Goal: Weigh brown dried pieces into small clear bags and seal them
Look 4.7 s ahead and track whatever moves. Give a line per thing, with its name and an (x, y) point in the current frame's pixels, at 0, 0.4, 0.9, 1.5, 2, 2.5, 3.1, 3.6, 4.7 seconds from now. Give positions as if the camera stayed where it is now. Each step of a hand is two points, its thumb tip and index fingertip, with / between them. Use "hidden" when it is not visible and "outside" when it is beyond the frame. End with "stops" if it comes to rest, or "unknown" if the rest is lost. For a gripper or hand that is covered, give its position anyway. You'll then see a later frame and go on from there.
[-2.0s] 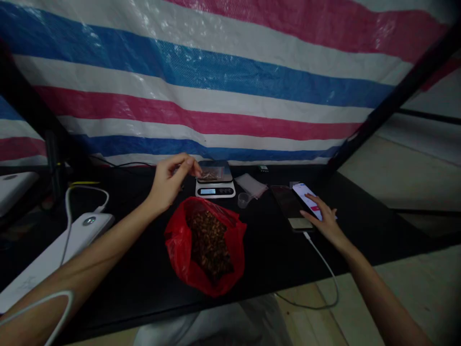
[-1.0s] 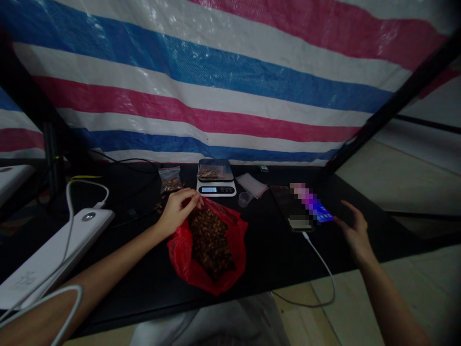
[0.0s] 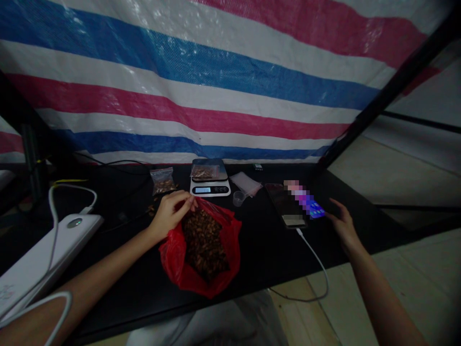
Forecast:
left hand: (195, 199)/(195, 210) (194, 199)/(194, 211) (195, 200)/(195, 212) (195, 202)/(195, 213) (196, 202)/(197, 213) (196, 203)/(197, 213) (196, 203)/(196, 213) (196, 203)/(196, 213) (187, 191)/(188, 204)
right hand: (325, 210)/(329, 199) (332, 205)/(331, 198) (323, 204)/(314, 200) (328, 205)/(323, 197) (325, 222)/(313, 213) (316, 224)/(302, 218) (312, 226)/(300, 216) (310, 224)/(301, 212) (255, 181)/(246, 172)

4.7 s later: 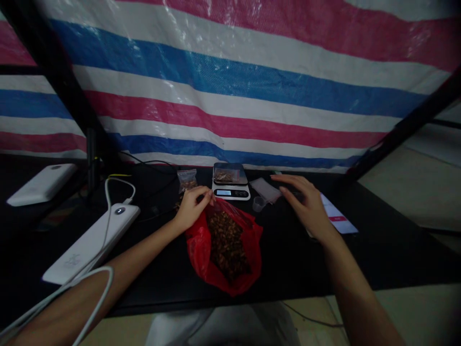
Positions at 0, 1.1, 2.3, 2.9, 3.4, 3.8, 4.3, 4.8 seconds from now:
small clear bag of brown dried pieces: (228, 176) (228, 176) (229, 176) (230, 176) (227, 175) (220, 171) (217, 170) (213, 169)
left hand: (213, 191)/(213, 204) (211, 191)/(210, 202) (223, 179)/(225, 174) (220, 181)/(224, 174) (220, 182)/(223, 173) (226, 182)/(215, 156) (219, 181)/(215, 161) (216, 179)/(210, 159)
right hand: (280, 187)/(271, 178) (274, 195)/(271, 197) (236, 177)/(235, 173) (239, 177)/(237, 177) (235, 172)/(234, 171) (219, 166)/(216, 166) (225, 164)/(222, 164) (255, 188)/(248, 189)

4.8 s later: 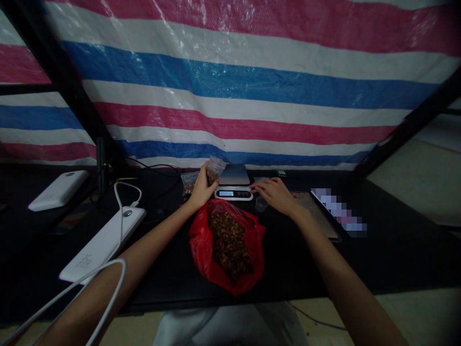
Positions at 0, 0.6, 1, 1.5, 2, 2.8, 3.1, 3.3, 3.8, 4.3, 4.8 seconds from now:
small clear bag of brown dried pieces: (214, 170) (216, 171) (218, 170) (220, 174) (221, 174) (233, 176) stops
left hand: (217, 180)/(211, 161) (221, 177)/(214, 164) (220, 179)/(216, 166) (222, 182)/(217, 166) (221, 182)/(219, 172) (225, 161)/(223, 147) (194, 173)/(196, 173) (201, 178)/(203, 178) (204, 182)/(206, 182) (206, 185)/(208, 186) (209, 187)/(210, 188)
right hand: (257, 188)/(250, 189) (252, 190)/(248, 195) (287, 181)/(278, 178) (301, 193)/(295, 193) (309, 191)/(300, 188) (326, 187)/(313, 181) (306, 194)/(298, 192) (306, 197)/(298, 194) (302, 197)/(294, 193) (300, 181)/(289, 174) (275, 197)/(261, 193)

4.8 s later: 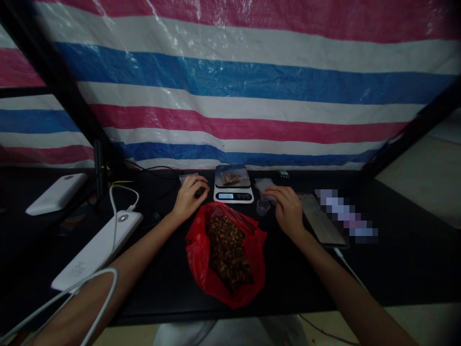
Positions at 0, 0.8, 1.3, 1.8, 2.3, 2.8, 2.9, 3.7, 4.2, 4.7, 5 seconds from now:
left hand: (207, 190)/(209, 191) (206, 190)/(211, 188) (208, 187)/(212, 189) (229, 182)/(233, 174) (229, 183)/(234, 177) (230, 182)/(235, 180) (230, 182)/(235, 180) (230, 182)/(236, 179) (225, 172)/(229, 170) stops
right hand: (278, 200)/(262, 196) (278, 199)/(265, 194) (249, 175)/(246, 176) (239, 176)/(238, 174) (236, 180)/(237, 179) (239, 180)/(236, 181) (239, 180)/(235, 181) (240, 178)/(236, 179) (252, 173)/(251, 172) (227, 241)/(223, 243) (235, 234)/(234, 236)

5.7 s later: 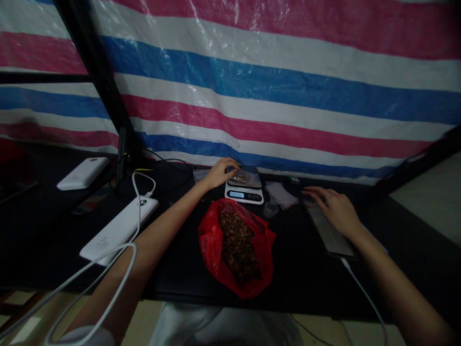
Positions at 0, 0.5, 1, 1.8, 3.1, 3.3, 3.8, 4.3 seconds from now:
right hand: (312, 194)/(304, 190) (315, 203)/(309, 202) (312, 201)/(305, 198) (264, 180)/(261, 180) (250, 181)/(249, 180) (249, 182)/(248, 180) (251, 182)/(250, 181) (260, 193)/(259, 191)

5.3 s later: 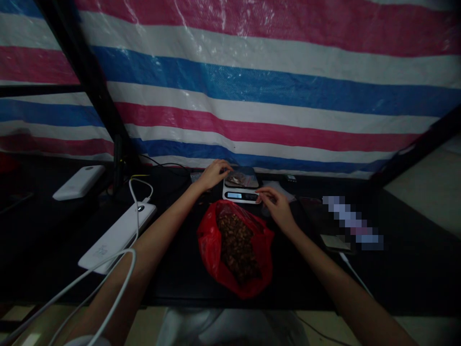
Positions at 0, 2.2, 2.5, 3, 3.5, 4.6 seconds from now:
right hand: (260, 194)/(256, 193) (370, 242)/(352, 248) (378, 243)/(357, 249) (367, 243)/(348, 248) (367, 244)/(349, 248) (379, 244)/(359, 245)

